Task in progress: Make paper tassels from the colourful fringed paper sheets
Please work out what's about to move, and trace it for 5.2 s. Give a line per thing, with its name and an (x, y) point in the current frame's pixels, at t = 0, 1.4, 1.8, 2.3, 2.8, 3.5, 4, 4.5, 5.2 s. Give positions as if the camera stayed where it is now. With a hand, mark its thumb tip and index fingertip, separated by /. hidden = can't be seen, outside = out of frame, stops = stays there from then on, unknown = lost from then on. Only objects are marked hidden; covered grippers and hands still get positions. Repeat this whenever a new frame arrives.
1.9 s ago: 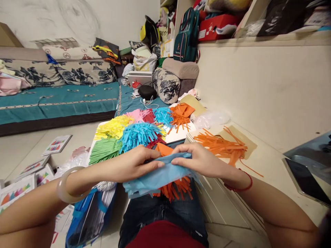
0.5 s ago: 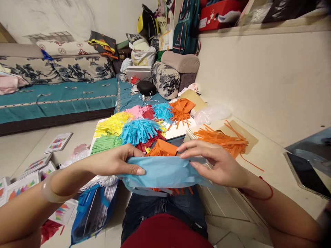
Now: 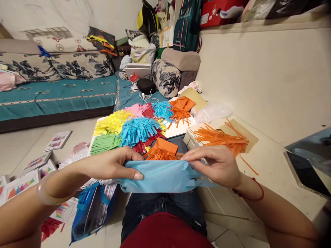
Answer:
blue fringed paper sheet: (160, 176) (164, 194) (162, 192) (157, 183) (162, 184) (162, 177) (169, 163) (172, 161) (174, 174)
left hand: (144, 179)/(130, 179) (153, 183)/(144, 185) (155, 180)/(138, 186) (156, 171)/(141, 178) (158, 173)/(145, 179) (157, 161)/(147, 169) (141, 183)/(149, 173) (165, 173)/(158, 174) (146, 170)/(155, 174)
right hand: (190, 161)/(186, 163) (193, 180)/(185, 189) (193, 172)/(188, 180) (167, 170)/(169, 177) (157, 176)/(165, 180) (168, 174)/(170, 173) (186, 166)/(178, 158) (184, 164)/(180, 159) (199, 173)/(198, 180)

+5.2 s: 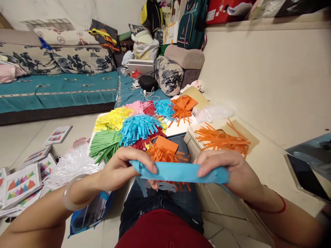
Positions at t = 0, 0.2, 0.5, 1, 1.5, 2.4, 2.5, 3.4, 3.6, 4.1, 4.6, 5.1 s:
blue fringed paper sheet: (176, 172) (176, 176) (174, 173) (170, 162) (170, 165) (170, 163) (169, 164) (169, 169) (170, 166) (165, 166) (177, 164) (171, 168)
left hand: (147, 167)/(156, 172) (147, 171)/(150, 184) (143, 170)/(146, 182) (156, 162)/(144, 161) (160, 165)/(165, 159) (164, 165)/(157, 179) (163, 165)/(156, 179) (144, 169)/(145, 175) (142, 164)/(141, 167) (157, 166)/(170, 160) (180, 167)/(164, 178) (170, 174)/(158, 188)
right hand: (202, 173)/(200, 179) (207, 175)/(210, 191) (207, 174)/(211, 191) (187, 167)/(192, 161) (184, 166)/(180, 157) (180, 163)/(177, 157) (179, 164)/(175, 158) (198, 171)/(195, 182) (199, 172)/(194, 181) (190, 171)/(188, 177) (178, 171)/(177, 165) (178, 174)/(176, 172)

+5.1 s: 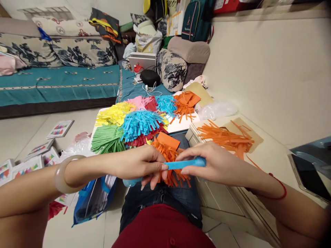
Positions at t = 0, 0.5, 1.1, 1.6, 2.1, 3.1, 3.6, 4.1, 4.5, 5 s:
blue fringed paper sheet: (173, 165) (170, 168) (174, 162) (175, 172) (183, 174) (178, 154) (171, 143) (167, 143) (174, 151) (170, 163)
left hand: (172, 171)/(160, 185) (167, 172)/(163, 184) (167, 162)/(174, 161) (157, 172)/(157, 176) (187, 179)/(184, 186) (178, 136)/(175, 135) (171, 120)/(170, 123) (170, 123)/(169, 127) (178, 138)/(178, 138) (176, 140)/(181, 139)
right hand: (180, 171)/(178, 169) (181, 169)/(188, 182) (190, 165)/(178, 159) (204, 183)/(192, 191) (197, 178)/(188, 189) (177, 138)/(171, 134) unknown

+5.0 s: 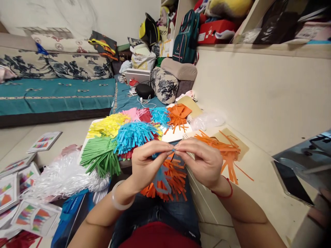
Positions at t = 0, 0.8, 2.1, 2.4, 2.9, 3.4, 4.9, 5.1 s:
blue fringed paper sheet: (164, 174) (161, 181) (171, 177) (175, 170) (175, 171) (175, 171) hidden (221, 145)
left hand: (170, 151)/(174, 151) (174, 155)/(175, 156) (174, 156)/(180, 155) (175, 154)/(180, 154) (183, 154)/(182, 152) (179, 149)/(178, 153) unknown
right hand: (177, 153)/(174, 151) (177, 153)/(180, 146) (184, 152)/(184, 149) (187, 153)/(187, 147) (184, 151)/(187, 146) (187, 146)/(189, 143) unknown

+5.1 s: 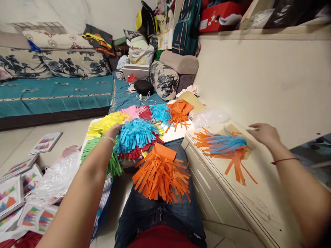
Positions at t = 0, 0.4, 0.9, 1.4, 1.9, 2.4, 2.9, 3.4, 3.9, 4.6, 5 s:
stack of blue fringed paper: (138, 134) (138, 133) (131, 141) (131, 141) (131, 140) (131, 137) (131, 135) stops
left hand: (131, 117)/(130, 117) (135, 126)/(131, 123) (139, 132)/(135, 131) (138, 128)/(136, 130) (140, 126)/(135, 128) (137, 125)/(134, 126) (138, 123)/(134, 124) (140, 124)/(135, 124) (136, 123)/(134, 124) (139, 127)/(138, 125) (140, 127)/(137, 125)
right hand: (243, 127)/(248, 128) (159, 125)/(157, 122) (138, 131)/(136, 129) (139, 134)/(137, 127) (138, 131)/(137, 125) (138, 130)/(137, 124) (139, 128)/(137, 122) (138, 128)/(137, 121) stops

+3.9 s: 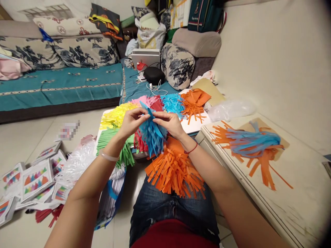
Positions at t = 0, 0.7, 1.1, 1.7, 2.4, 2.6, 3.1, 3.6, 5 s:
stack of blue fringed paper: (152, 131) (154, 131) (154, 131) (153, 134) (152, 134) (152, 134) (152, 135) (151, 136) (146, 126)
left hand: (151, 116)/(148, 117) (154, 121)/(152, 118) (154, 120)/(151, 119) (155, 123)/(154, 123) (156, 124)/(154, 124) (155, 124)/(154, 124) (154, 125)/(151, 124) (145, 116)/(147, 114) (135, 116)/(137, 109)
right hand: (153, 120)/(151, 114) (154, 121)/(152, 113) (153, 120)/(152, 112) (158, 119)/(153, 115) (157, 118)/(152, 114) (157, 118)/(152, 114) (154, 122)/(151, 116) (151, 116)/(148, 114) (210, 70)/(210, 76)

